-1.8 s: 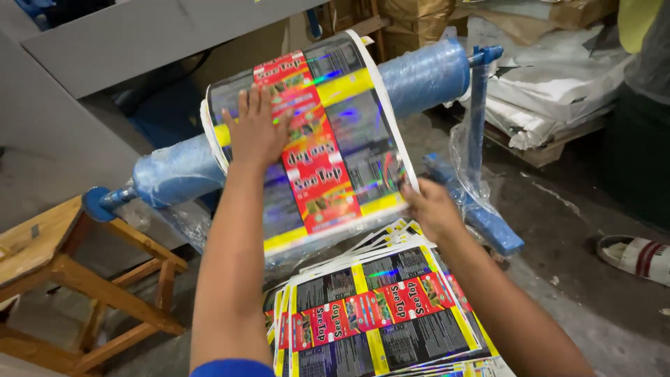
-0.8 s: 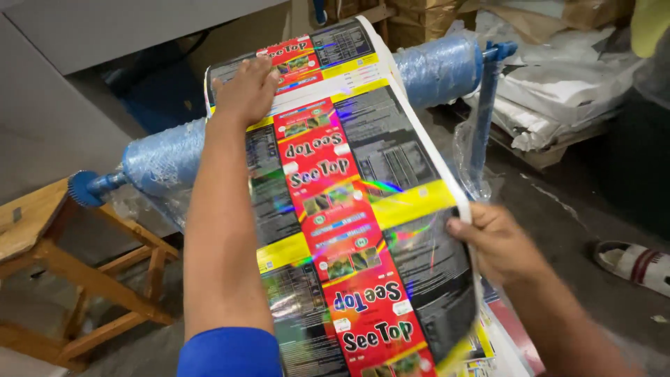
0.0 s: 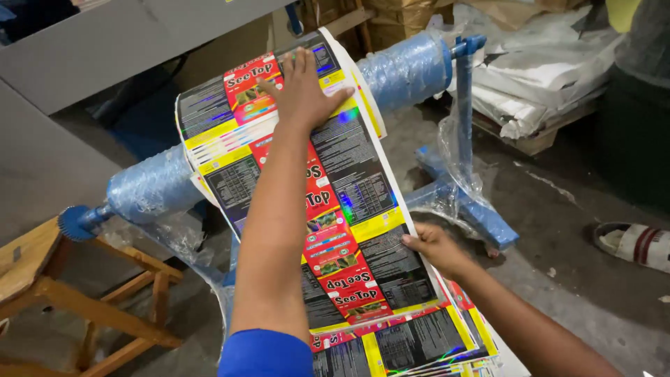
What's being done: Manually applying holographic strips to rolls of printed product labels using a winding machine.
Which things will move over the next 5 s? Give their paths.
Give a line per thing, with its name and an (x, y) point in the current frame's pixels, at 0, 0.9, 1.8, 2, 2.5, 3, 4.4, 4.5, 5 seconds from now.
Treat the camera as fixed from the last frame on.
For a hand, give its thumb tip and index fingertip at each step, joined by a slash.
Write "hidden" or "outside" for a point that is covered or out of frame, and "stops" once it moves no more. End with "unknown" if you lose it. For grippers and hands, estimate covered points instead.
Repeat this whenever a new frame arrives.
roll of printed labels on blue roller: (277, 120) (276, 123) (264, 126) (266, 125) (265, 123) (263, 131) (254, 125) (254, 128) (258, 120)
SeeTop holographic label sheet: (327, 239) (363, 314) (349, 324) stops
SeeTop holographic label sheet: hidden (255, 89) (251, 111) (255, 112) (254, 111) (253, 117) (281, 188) (283, 194) (304, 249)
left hand: (354, 94)/(307, 51) (258, 105)/(224, 84) (276, 145)/(234, 115) (279, 148)/(236, 117) (283, 149)/(238, 119) (287, 154)/(241, 122) (241, 105)/(219, 87) (241, 103)/(220, 85) (233, 101)/(220, 88)
right hand: (403, 239)/(393, 237) (362, 259)/(357, 254) (361, 136)/(367, 118) (371, 145)/(374, 133) (357, 131)/(372, 127) (367, 135)/(374, 133) (375, 241)/(370, 234) (361, 218)/(355, 214) (394, 246)/(386, 240)

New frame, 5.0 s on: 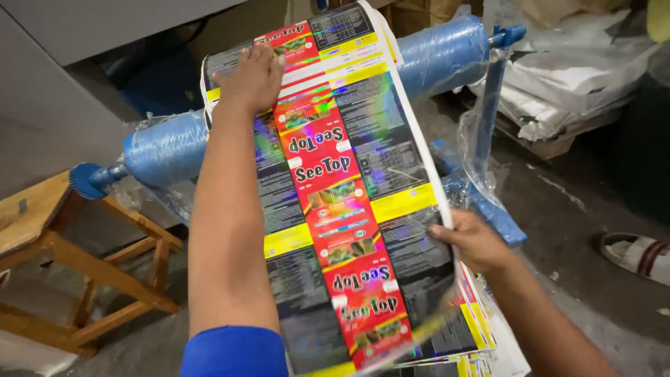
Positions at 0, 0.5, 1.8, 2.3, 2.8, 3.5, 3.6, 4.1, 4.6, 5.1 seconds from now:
roll of printed labels on blue roller: (301, 84) (314, 84) (306, 95) (307, 91) (313, 87) (304, 88) (308, 94) (307, 81) (315, 86) (317, 94)
SeeTop holographic label sheet: (340, 220) (356, 238) (378, 283) (368, 296) stops
SeeTop holographic label sheet: hidden hidden (303, 58) (303, 59) (310, 78) (323, 156) (328, 166) (342, 218) (351, 235) (349, 222)
left hand: (281, 60)/(267, 45) (325, 57)/(298, 48) (327, 64)/(293, 37) (318, 77)/(283, 47) (330, 117)/(303, 89) (283, 69)/(260, 47) (283, 69)/(260, 49) (275, 67)/(257, 48) (322, 60)/(291, 38) (393, 72)/(355, 25)
right hand: (430, 227)/(420, 221) (453, 248)/(440, 240) (393, 235)/(385, 226) (402, 134)/(397, 120) (399, 89)/(394, 80) (411, 233)/(400, 217) (398, 207)/(386, 194) (425, 233)/(417, 228) (445, 247)/(432, 237) (421, 233)/(411, 231)

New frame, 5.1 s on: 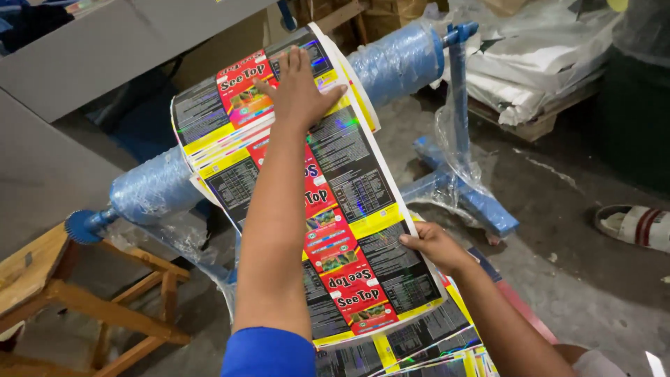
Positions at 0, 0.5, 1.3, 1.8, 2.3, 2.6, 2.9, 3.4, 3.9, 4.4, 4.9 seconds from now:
roll of printed labels on blue roller: (274, 120) (266, 119) (265, 114) (262, 115) (262, 120) (262, 117) (265, 119) (259, 120) (256, 122) (265, 109) (268, 103)
SeeTop holographic label sheet: (330, 239) (344, 290) (355, 306) (355, 306) (355, 306) (355, 306) (355, 306) (355, 306) (355, 306) hidden hidden
SeeTop holographic label sheet: hidden (240, 94) (228, 87) (241, 107) (238, 129) (243, 123) (247, 130) (259, 142) (274, 172) (312, 224) (322, 242)
left hand: (344, 89)/(300, 50) (330, 91)/(288, 55) (252, 110)/(217, 87) (278, 151)/(238, 125) (291, 182)/(252, 150) (293, 198)/(260, 152) (273, 194)/(263, 161) (276, 224)/(271, 201) (253, 159)/(228, 120) (211, 103)/(203, 97) (222, 100)/(210, 99)
right hand: (401, 240)/(392, 239) (396, 264)/(389, 259) (362, 156)/(358, 146) (359, 133)/(356, 128) (376, 105)/(373, 101) (375, 123)/(378, 121) (382, 131)/(345, 139) (364, 143)/(358, 143) (366, 185)/(360, 183) (417, 240)/(408, 240) (467, 262)/(453, 257)

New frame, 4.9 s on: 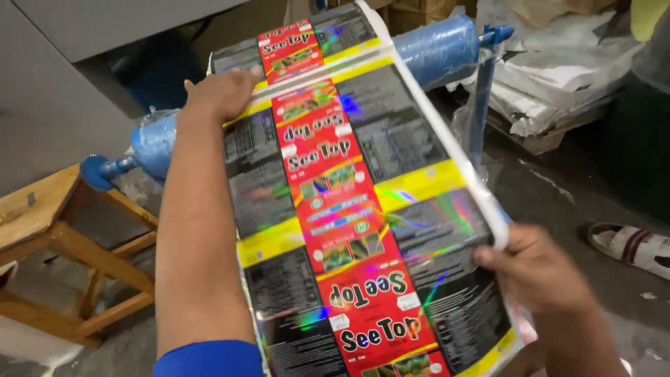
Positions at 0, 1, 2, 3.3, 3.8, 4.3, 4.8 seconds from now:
roll of printed labels on blue roller: (298, 79) (296, 95) (288, 91) (297, 93) stops
SeeTop holographic label sheet: (343, 218) (340, 227) (341, 272) (335, 276) stops
SeeTop holographic label sheet: hidden hidden (282, 60) (297, 81) stops
left hand: (255, 69)/(241, 67) (378, 85)/(337, 33) (306, 65)/(271, 35) (339, 119)/(297, 76) (336, 137)/(301, 76) (337, 149)/(305, 80) (324, 149)/(306, 84)
right hand: (480, 253)/(466, 248) (418, 258)/(413, 262) (344, 222)/(338, 217) (400, 110)/(391, 100) (405, 135)/(399, 126) (398, 104)/(386, 91) (407, 133)/(404, 123)

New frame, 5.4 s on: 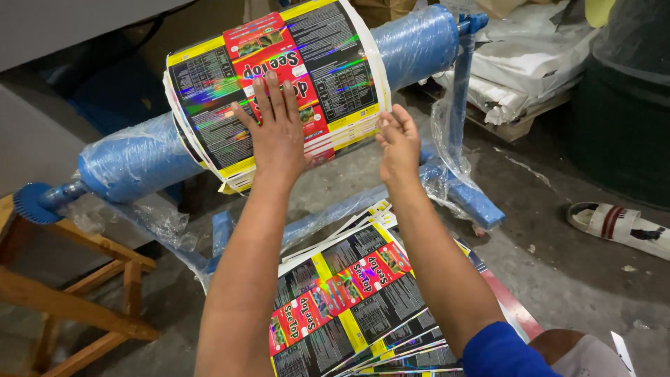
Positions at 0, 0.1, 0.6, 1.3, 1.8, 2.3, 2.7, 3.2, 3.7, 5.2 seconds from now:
roll of printed labels on blue roller: (277, 96) (276, 97) (277, 97) (276, 98) (277, 98) (270, 95) (270, 98) (273, 79) (274, 79) (277, 97)
SeeTop holographic label sheet: (276, 82) (275, 83) (277, 83) (274, 84) (278, 92) (294, 136) (295, 165) (324, 206) (334, 231) (340, 282)
left hand: (309, 155)/(284, 84) (309, 154)/(284, 84) (310, 151)/(284, 84) (313, 155)/(284, 86) (315, 163)/(285, 91) (270, 110)/(233, 72) (237, 75)/(203, 50) (219, 55)/(209, 53) (267, 64)/(234, 49) (303, 106)/(250, 36)
right hand: (384, 123)/(395, 106) (384, 120)/(392, 103) (383, 122)/(384, 121) (388, 126)/(389, 119) (389, 105)/(387, 107) (398, 187)/(397, 186) (373, 183)/(364, 174) (442, 216)/(427, 207) (432, 247)/(419, 236) (350, 234)/(343, 225)

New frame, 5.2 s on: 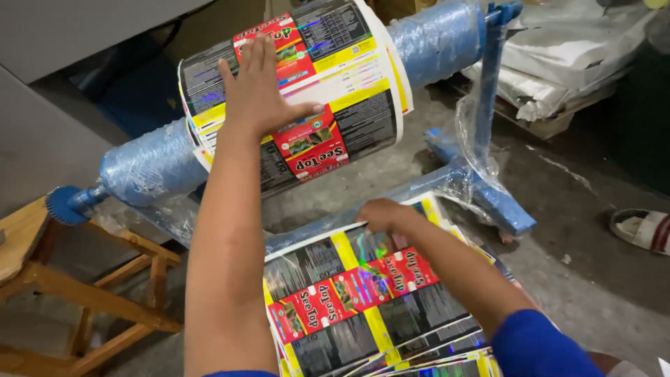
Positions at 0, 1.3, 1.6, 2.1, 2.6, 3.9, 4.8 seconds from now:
roll of printed labels on blue roller: (293, 99) (291, 92) (284, 93) (275, 95) (281, 83) (286, 92) (289, 92)
SeeTop holographic label sheet: (358, 288) (360, 316) (360, 316) (360, 316) hidden hidden hidden
SeeTop holographic label sheet: (281, 58) (291, 84) (300, 121) (315, 170) (338, 221) (347, 233) (365, 292)
left hand: (321, 108)/(265, 37) (349, 168)/(294, 102) (288, 105)/(246, 67) (253, 67)/(218, 44) (244, 67)/(223, 52) (379, 64)/(332, 6) (286, 68)/(242, 39)
right hand: (369, 237)/(362, 227) (390, 100)/(394, 100) (404, 160)/(404, 159) (380, 183)/(374, 172) (456, 221)/(441, 207) (421, 242)/(411, 235) (368, 244)/(360, 236)

